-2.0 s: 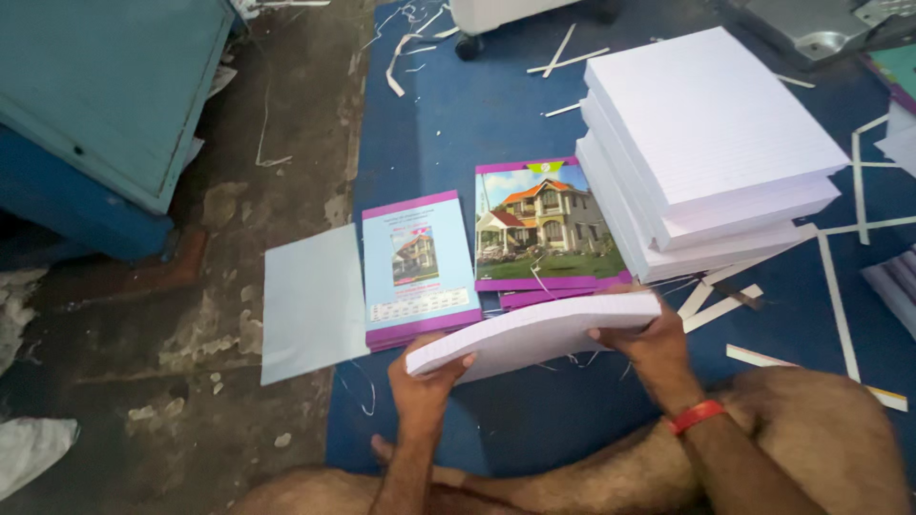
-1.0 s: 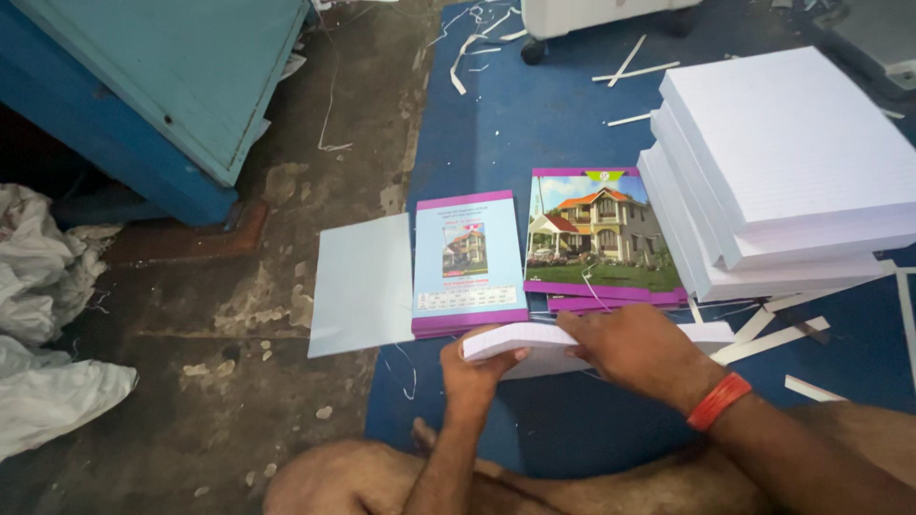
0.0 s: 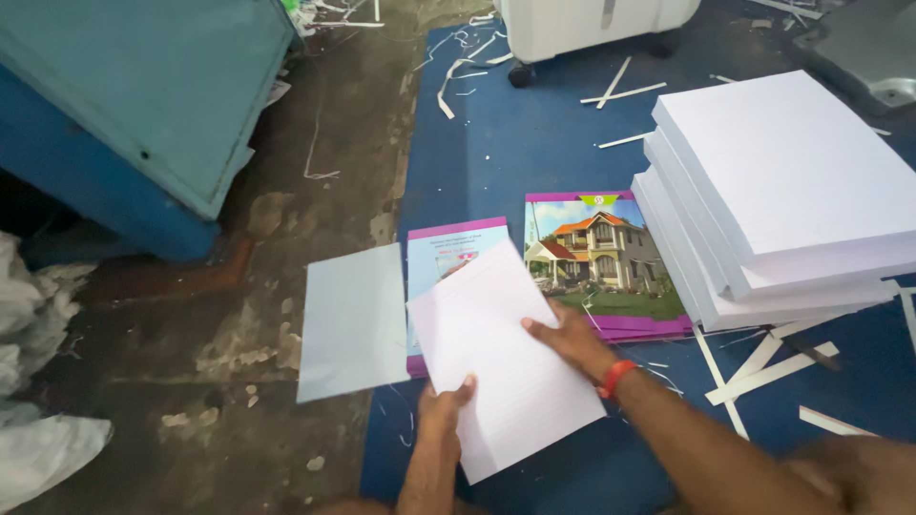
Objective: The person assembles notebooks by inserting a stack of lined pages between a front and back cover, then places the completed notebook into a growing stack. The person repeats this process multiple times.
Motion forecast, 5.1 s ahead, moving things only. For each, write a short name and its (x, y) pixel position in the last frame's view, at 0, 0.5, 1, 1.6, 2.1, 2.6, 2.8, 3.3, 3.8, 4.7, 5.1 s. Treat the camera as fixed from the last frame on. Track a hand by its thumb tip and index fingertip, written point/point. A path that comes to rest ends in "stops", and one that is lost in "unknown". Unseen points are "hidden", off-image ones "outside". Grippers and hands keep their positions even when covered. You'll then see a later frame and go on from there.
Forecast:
stack of lined pages: (501, 358) (498, 379) (494, 379) (498, 377) (488, 395) hidden hidden hidden hidden (575, 284) (575, 357)
front cover with house picture: (597, 262) (597, 262) (597, 255) (595, 258) (525, 301) (492, 359) (492, 362) (490, 369) (489, 370) (575, 340) (579, 385)
left hand: (477, 379)/(461, 369) (473, 391)/(453, 379) (466, 393)/(448, 379) (470, 391)/(452, 379) (470, 380)/(458, 370) (463, 357)/(463, 363) (467, 361)/(458, 371) (468, 366)/(456, 372) (467, 367)/(459, 373) (519, 372)/(494, 350) (532, 383)/(511, 362)
right hand: (521, 320)/(529, 302) (561, 308)/(553, 294) (555, 322)/(561, 317) (575, 325)/(568, 314) (559, 382)/(533, 358) (538, 473)/(510, 441) (535, 477)/(508, 444) (529, 465)/(501, 445) (539, 356)/(540, 341) (606, 358)/(607, 339) (604, 385)/(608, 369)

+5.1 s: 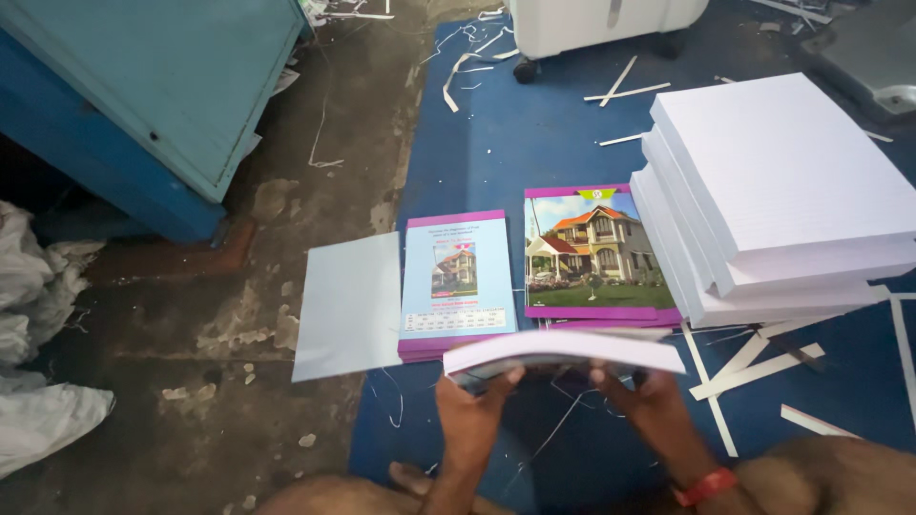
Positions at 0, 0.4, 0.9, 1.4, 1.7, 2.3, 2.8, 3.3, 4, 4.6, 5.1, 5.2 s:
stack of lined pages: (563, 348) (559, 314) (560, 300) hidden hidden hidden hidden hidden hidden hidden hidden hidden
front cover with house picture: (561, 372) (561, 349) (559, 336) (537, 348) (538, 350) (538, 356) (537, 350) (536, 353) stops
left hand: (519, 370)/(500, 350) (516, 362)/(497, 335) (513, 352)/(500, 330) (494, 330)/(481, 316) (494, 331)/(487, 327) (479, 354)/(469, 354) (478, 371)/(499, 372) (479, 388)/(494, 393) (490, 395)/(494, 396) (436, 332)/(438, 297) (453, 310)/(477, 288) (450, 313)/(474, 292)
right hand: (590, 375)/(595, 360) (590, 355)/(594, 356) (591, 355)/(593, 333) (572, 350)/(576, 344) (564, 340)/(570, 328) (602, 344)/(606, 334) (590, 362)/(595, 355) (615, 363)/(608, 356) (614, 372)/(620, 354) (617, 381)/(630, 358) (624, 437)/(616, 358) (620, 435)/(612, 353)

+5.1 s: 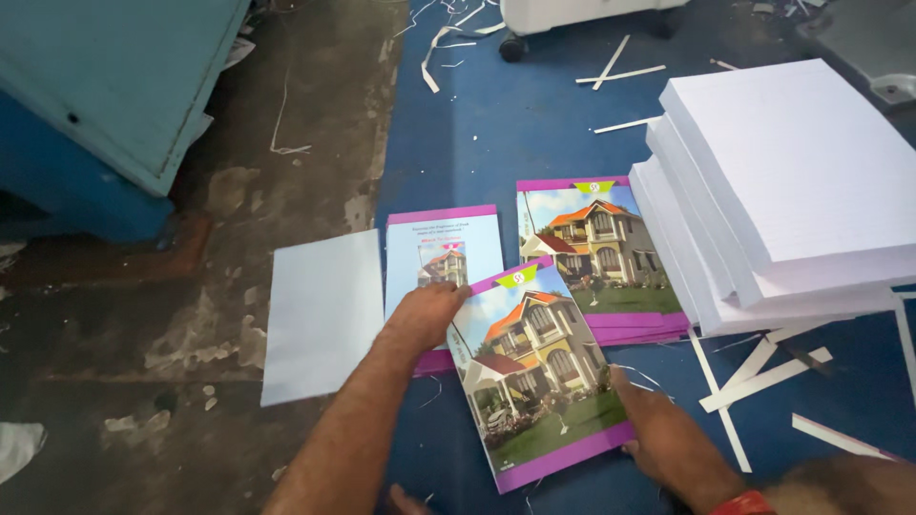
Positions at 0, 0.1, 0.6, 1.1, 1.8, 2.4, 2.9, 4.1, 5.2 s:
translucent plastic sheet: (323, 315) (323, 315) (323, 315) (325, 313) (284, 227) (550, 352) (544, 368) stops
left hand: (440, 314)/(466, 290) (438, 318)/(463, 295) (418, 321)/(452, 276) (352, 332)/(278, 340) (309, 296)/(286, 294) (528, 389)/(494, 355) (475, 381)/(473, 381) (468, 384)/(462, 395) (460, 391)/(469, 393)
right hand: (626, 447)/(616, 363) (622, 445)/(613, 359) (643, 452)/(598, 386) (631, 423)/(628, 360) (627, 392)/(634, 353) (597, 362)/(586, 343) (606, 358)/(606, 344) (597, 355)/(600, 347) (616, 372)/(626, 358)

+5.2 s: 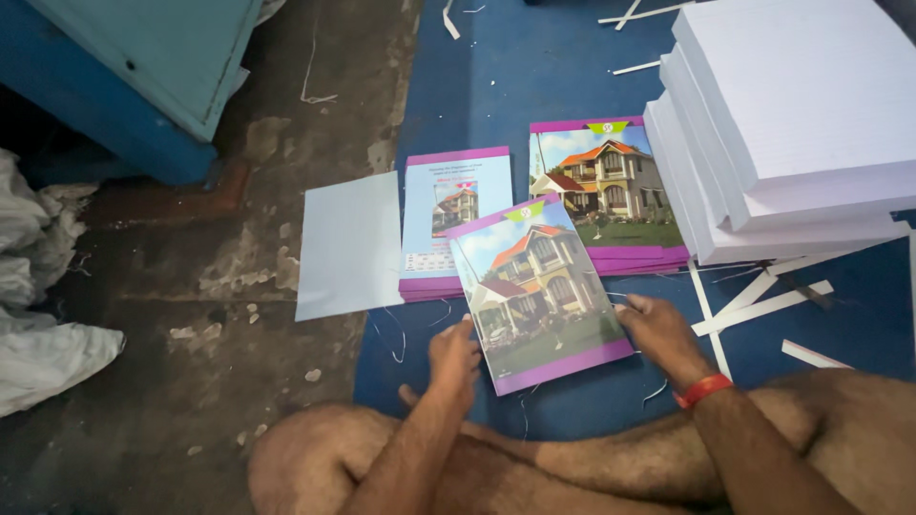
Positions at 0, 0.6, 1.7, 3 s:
left hand: (469, 317)/(479, 321) (474, 327)/(469, 330) (479, 292)/(468, 284) (486, 313)/(477, 313)
right hand: (617, 304)/(631, 294) (610, 315)/(618, 301) (607, 311)/(611, 269) (588, 285)/(583, 284)

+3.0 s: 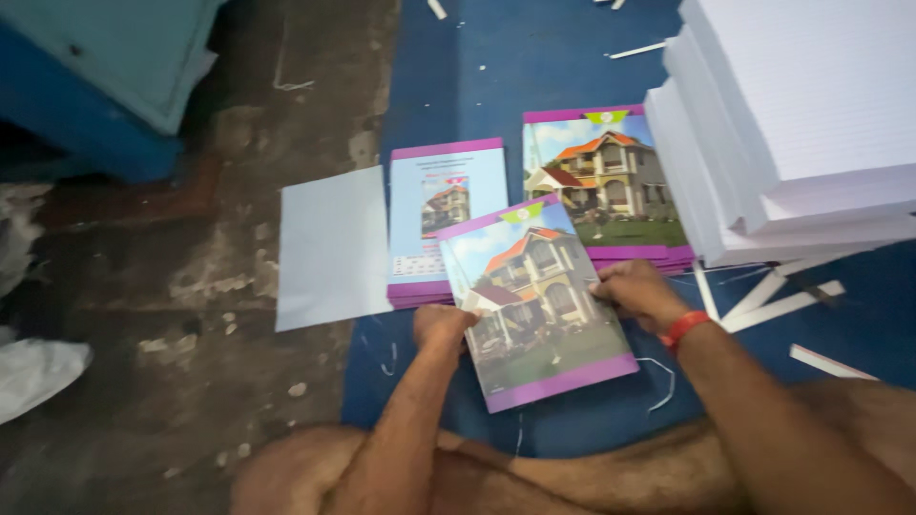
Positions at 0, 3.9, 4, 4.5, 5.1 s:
front cover with house picture: (535, 300) outside hidden hidden hidden
translucent plastic sheet: (535, 302) outside hidden hidden hidden
left hand: (479, 315)/(470, 315) (508, 285)/(504, 293) (512, 287)/(508, 293) (523, 294)/(520, 295) (526, 296)/(525, 299)
right hand: (587, 285)/(581, 284) outside outside (733, 110)/(762, 96) (742, 89)/(770, 60)

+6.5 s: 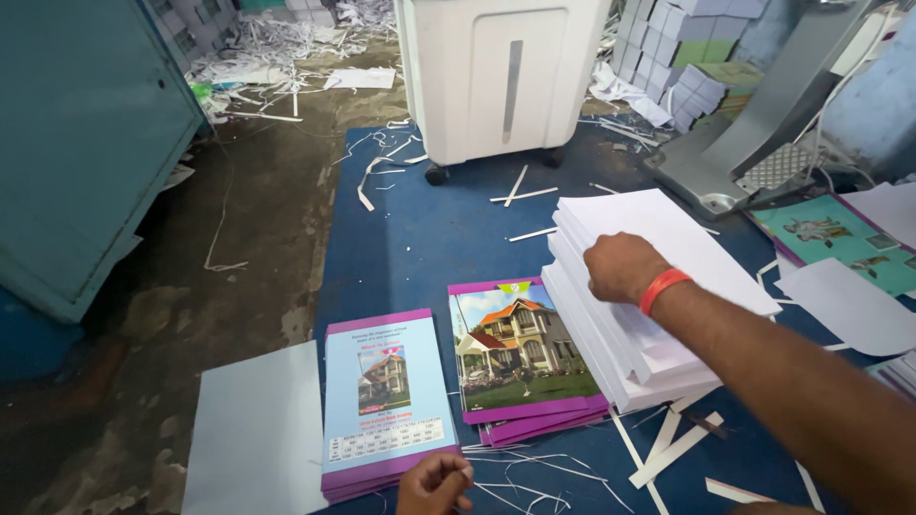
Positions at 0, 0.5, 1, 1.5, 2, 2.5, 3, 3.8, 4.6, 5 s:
stack of lined pages: (663, 263) (650, 239) (590, 406) (515, 463) (519, 480) (510, 437) (516, 478) (514, 458) (540, 439) (593, 399)
left hand: (470, 467)/(470, 464) (481, 469)/(481, 461) (448, 446)/(486, 406) (470, 459)/(456, 424) (477, 496)/(457, 479) (473, 484)/(449, 441) (474, 491)/(452, 472) (476, 487)/(457, 472) (434, 446)/(406, 422) (433, 471)/(414, 457)
right hand: (605, 276)/(607, 272) (649, 256)/(629, 233) (652, 360)/(630, 301) (581, 448)/(566, 407) (555, 455)/(546, 438) (553, 451)/(563, 413) (548, 466)/(546, 445) (542, 476)/(546, 458) (583, 438)/(564, 424) (619, 435)/(590, 433)

